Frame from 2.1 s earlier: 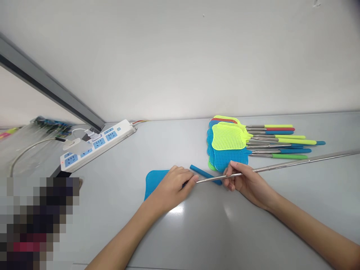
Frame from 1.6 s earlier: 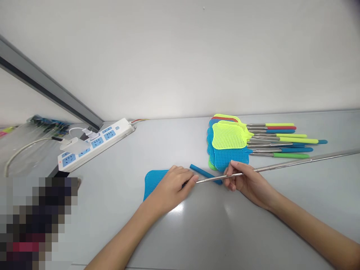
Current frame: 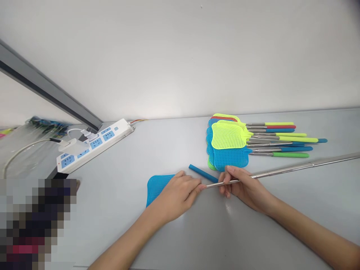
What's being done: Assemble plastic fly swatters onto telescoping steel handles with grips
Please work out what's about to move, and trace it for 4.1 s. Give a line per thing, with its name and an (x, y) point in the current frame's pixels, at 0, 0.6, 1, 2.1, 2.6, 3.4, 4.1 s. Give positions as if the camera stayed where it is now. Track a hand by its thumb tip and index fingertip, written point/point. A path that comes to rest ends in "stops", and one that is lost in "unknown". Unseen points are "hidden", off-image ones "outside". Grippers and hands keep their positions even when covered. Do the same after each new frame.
blue fly swatter head: (157, 187) (157, 181) stops
telescoping steel rod: (280, 172) (279, 173) (280, 173) (282, 173) (278, 171) (277, 171) (272, 170)
left hand: (204, 187)/(197, 198) (199, 184)/(193, 189) (199, 186)/(194, 188) (199, 187)/(195, 188) (198, 186)/(194, 189) stops

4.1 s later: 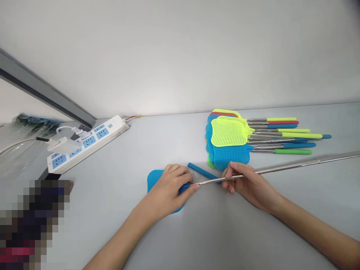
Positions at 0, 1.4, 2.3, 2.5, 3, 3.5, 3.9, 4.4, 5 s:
blue fly swatter head: (156, 179) (157, 182) (158, 181) (152, 179) (145, 176) (146, 183) (145, 184) (132, 190) (80, 214)
telescoping steel rod: (276, 169) (268, 171) (270, 177) (273, 170) (272, 170) (273, 166) (272, 167) (262, 175) (238, 158)
blue handle grip: (205, 173) (205, 173) (205, 173) (205, 173) (205, 173) (205, 173) (205, 173) (205, 173) (218, 166)
left hand: (198, 187)/(193, 191) (197, 189)/(189, 200) (202, 188)/(197, 196) (197, 185)/(190, 193) (188, 181)/(182, 191) (189, 184)/(182, 196) (189, 184)/(182, 196) (191, 184)/(191, 189) (162, 187)/(177, 175)
right hand: (233, 163)/(230, 181) (232, 167)/(231, 185) (232, 168)/(226, 184) (242, 160)/(236, 175) (256, 153)/(255, 171) (244, 155)/(248, 171) (244, 156)/(247, 172) (223, 176)/(220, 173) (229, 167)/(220, 162)

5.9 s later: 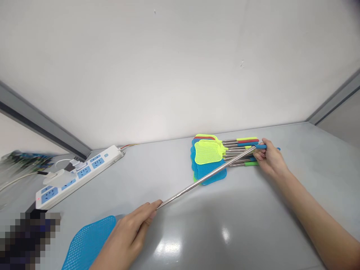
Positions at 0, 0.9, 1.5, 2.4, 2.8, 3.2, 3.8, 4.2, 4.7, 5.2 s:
blue fly swatter head: (90, 244) (111, 245) (136, 241) (132, 243) (135, 239) (139, 234) (146, 230) (147, 232) (150, 234) (152, 237)
telescoping steel rod: (202, 179) (208, 186) (215, 191) (212, 188) (211, 190) (214, 191) (216, 186) (217, 187) (219, 188) (222, 189)
blue handle grip: (263, 147) (259, 152) (252, 167) (249, 164) (254, 166) (263, 166) (263, 159) stops
left hand: (151, 218)/(162, 206) (170, 214)/(179, 208) (193, 209)/(197, 213) (193, 202)/(192, 214) (195, 202)/(193, 212) (197, 204)/(196, 209) (192, 202)/(189, 213) (194, 203)/(191, 214) (196, 205)/(194, 214) (199, 206)/(198, 216)
right hand: (263, 139)/(266, 146) (266, 138)/(269, 149) (260, 150)/(268, 162) (256, 147)/(257, 160) (215, 174)/(217, 189) (214, 178)/(209, 193) (218, 169)/(217, 184) (219, 169)/(218, 186) (219, 172)/(214, 191) (217, 174)/(217, 196)

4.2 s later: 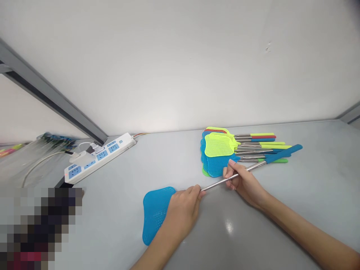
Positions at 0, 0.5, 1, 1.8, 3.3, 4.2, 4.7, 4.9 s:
blue fly swatter head: (157, 212) (159, 214) (162, 217) (156, 216) (158, 219) (158, 218) (160, 220) (162, 221)
telescoping steel rod: (227, 179) (229, 180) (232, 182) (222, 179) (222, 185) (223, 184) (225, 185) (226, 189)
blue handle grip: (283, 154) (284, 156) (286, 156) (270, 156) (268, 161) (269, 162) (270, 163) (266, 170)
left hand: (201, 192)/(198, 201) (204, 194)/(201, 202) (207, 195)/(205, 204) (203, 192)/(199, 204) (208, 195)/(201, 207) (207, 195)/(200, 208) (209, 195)/(204, 209) (212, 197)/(208, 211)
right hand: (230, 162)/(228, 178) (230, 165)/(224, 182) (228, 166)/(226, 187) (232, 160)/(234, 173) (225, 169)/(234, 190) (225, 169)/(231, 188) (226, 170)/(236, 192) (221, 176)/(232, 198)

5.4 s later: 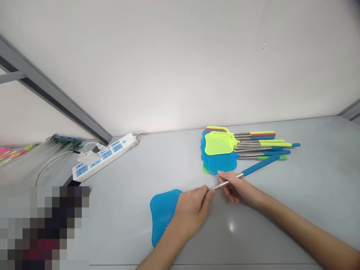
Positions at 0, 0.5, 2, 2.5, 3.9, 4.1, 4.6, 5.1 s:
blue fly swatter head: (164, 213) (168, 204) (192, 184) (193, 185) (194, 184) (192, 183) (189, 182) (190, 182)
telescoping steel rod: (224, 183) (222, 179) (235, 164) (236, 168) (235, 166) (234, 166) stops
blue handle grip: (261, 165) (263, 158) (287, 148) (283, 152) (282, 152) (282, 152) (278, 152) (278, 152)
left hand: (212, 192)/(207, 205) (207, 190)/(206, 198) (187, 175)/(178, 166) (191, 178)/(177, 167) (192, 177)/(178, 166) (190, 176)/(177, 166) (187, 175)/(173, 165) (186, 176)/(173, 165)
right hand: (219, 172)/(229, 193) (224, 166)/(233, 183) (246, 148)/(252, 164) (246, 152)/(253, 167) (244, 152)/(251, 166) (243, 152)/(249, 166) (241, 152)/(246, 165) (241, 152)/(245, 165)

